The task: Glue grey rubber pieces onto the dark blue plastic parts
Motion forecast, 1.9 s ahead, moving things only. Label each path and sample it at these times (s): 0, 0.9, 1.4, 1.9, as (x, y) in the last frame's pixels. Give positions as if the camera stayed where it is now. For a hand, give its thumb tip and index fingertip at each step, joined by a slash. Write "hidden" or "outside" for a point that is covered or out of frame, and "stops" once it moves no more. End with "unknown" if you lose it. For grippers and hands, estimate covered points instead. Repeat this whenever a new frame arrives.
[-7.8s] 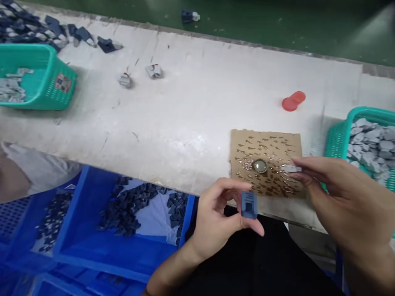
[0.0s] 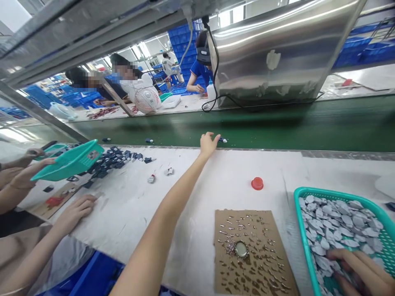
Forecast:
grey rubber piece: hidden (359, 283) (340, 267) (289, 257)

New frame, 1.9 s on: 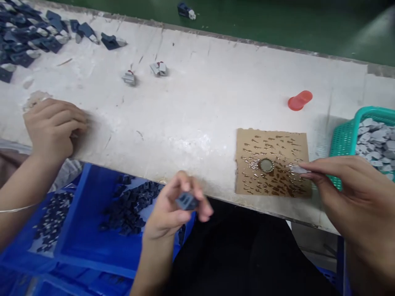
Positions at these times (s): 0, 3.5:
dark blue plastic part: (186, 201) outside
grey rubber piece: (299, 169) (275, 3)
left hand: (195, 215)/(188, 196) (147, 176)/(130, 179)
right hand: (306, 173)/(294, 171) (338, 177)/(336, 171)

